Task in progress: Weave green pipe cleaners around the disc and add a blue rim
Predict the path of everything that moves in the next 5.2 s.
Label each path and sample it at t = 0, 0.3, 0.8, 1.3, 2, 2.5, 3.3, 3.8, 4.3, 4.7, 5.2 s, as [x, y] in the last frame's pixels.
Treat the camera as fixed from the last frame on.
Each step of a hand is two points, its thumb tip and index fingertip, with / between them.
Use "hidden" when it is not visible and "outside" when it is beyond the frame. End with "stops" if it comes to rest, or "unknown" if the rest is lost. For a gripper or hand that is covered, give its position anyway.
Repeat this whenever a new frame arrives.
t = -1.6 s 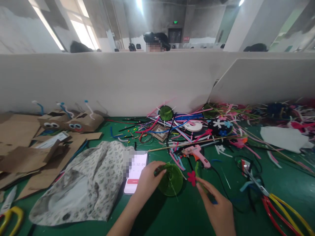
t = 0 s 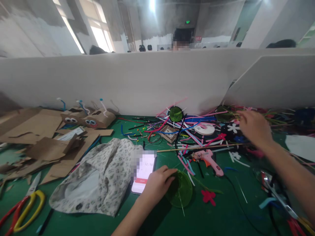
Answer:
long green pipe cleaner: hidden hidden hidden [215, 118] [251, 185] [254, 219] [243, 211] stops

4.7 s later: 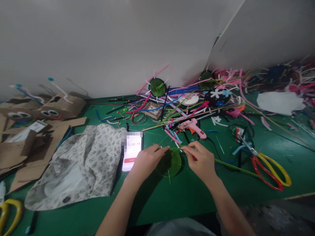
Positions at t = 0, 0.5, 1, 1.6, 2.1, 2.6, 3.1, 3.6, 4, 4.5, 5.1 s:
long green pipe cleaner: [220, 163] [221, 163] [222, 164] [221, 162] [222, 162] [232, 159] [236, 163] [236, 164] [234, 161] stops
pink hot glue gun: [192, 127] [192, 127] [192, 127] [192, 127] [192, 127] [190, 125] [194, 130] [192, 135] stops
right hand: [188, 150]/[182, 149] [186, 151]/[180, 150] [188, 150]/[183, 149] [189, 149]/[183, 148] [189, 151]/[183, 151] [190, 131]/[198, 129] [199, 137]/[201, 133] [197, 142]/[199, 136] stops

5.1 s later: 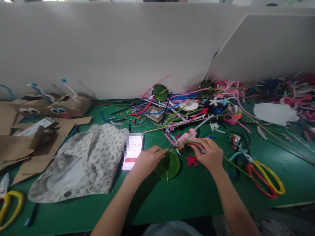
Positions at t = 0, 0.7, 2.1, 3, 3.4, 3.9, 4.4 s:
long green pipe cleaner: [229, 163] [229, 160] [238, 164] [213, 165] stops
pink hot glue gun: [190, 139] [189, 139] [197, 136] stops
right hand: [193, 145]/[196, 141] [193, 146]/[195, 141] [200, 143]/[205, 136] [180, 156]/[177, 155] [180, 155]/[176, 154] [177, 156]/[175, 154] [176, 160]/[174, 158]

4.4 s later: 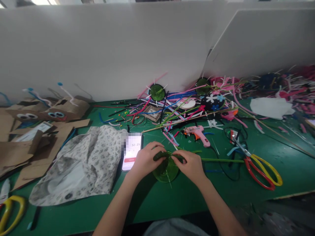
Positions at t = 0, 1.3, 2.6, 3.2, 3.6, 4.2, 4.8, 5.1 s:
green woven disc: [166, 167] [166, 168] [167, 167] [166, 158] stops
long green pipe cleaner: [209, 160] [207, 162] [209, 167] [208, 159] [209, 158] [208, 156] [208, 159] [208, 158]
left hand: [163, 157]/[166, 153] [165, 157]/[166, 155] [165, 157]/[166, 154] [162, 149]/[164, 148] [163, 151]/[165, 149] [163, 150]/[162, 140] [164, 151]/[165, 146] [164, 151]/[164, 145]
right hand: [174, 157]/[173, 156] [172, 157]/[171, 156] [171, 156]/[170, 152] [169, 148]/[166, 145] stops

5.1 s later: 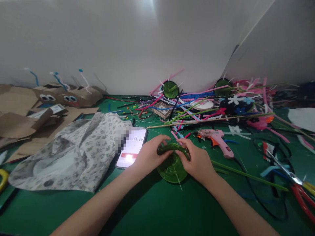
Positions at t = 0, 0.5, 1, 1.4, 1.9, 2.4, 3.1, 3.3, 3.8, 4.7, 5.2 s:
left hand: [170, 151]/[172, 143] [171, 151]/[173, 142] [171, 151]/[173, 146] [171, 151]/[171, 147] [172, 151]/[172, 145] [140, 119]/[156, 115] [142, 122]/[160, 121] [142, 122]/[160, 122] [144, 123]/[160, 121] [163, 136]/[161, 129] [172, 154]/[175, 144]
right hand: [180, 151]/[178, 144] [179, 151]/[177, 145] [180, 151]/[177, 147] [180, 151]/[177, 147] [180, 151]/[176, 147] [178, 154]/[175, 150] [178, 154]/[176, 150] [178, 154]/[176, 150] [179, 154]/[176, 150] [180, 152]/[177, 148] [181, 150]/[178, 143]

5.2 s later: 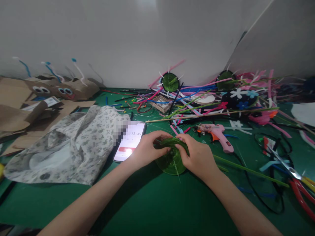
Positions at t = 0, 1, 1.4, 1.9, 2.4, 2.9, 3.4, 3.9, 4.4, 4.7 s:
green woven disc: [172, 155] [172, 156] [171, 154] [172, 155] [170, 156] [165, 162] [168, 161] [165, 165] [171, 172] [173, 174]
long green pipe cleaner: [237, 166] [237, 166] [232, 164] [228, 168] [227, 159] [212, 153] [226, 167] [221, 208] stops
left hand: [170, 148]/[174, 139] [170, 148]/[177, 137] [166, 145]/[172, 137] [166, 145]/[172, 137] [166, 144]/[168, 133] [163, 149]/[169, 143] [164, 148]/[168, 138] [155, 144]/[157, 133] [160, 154]/[160, 159] [159, 158]/[161, 160]
right hand: [180, 145]/[177, 138] [178, 144]/[179, 128] [178, 146]/[181, 133] [182, 145]/[178, 139] [181, 145]/[173, 139] [173, 147]/[165, 142] [192, 148]/[184, 145] [181, 159]/[176, 152] [186, 158]/[179, 152] [186, 159]/[180, 153]

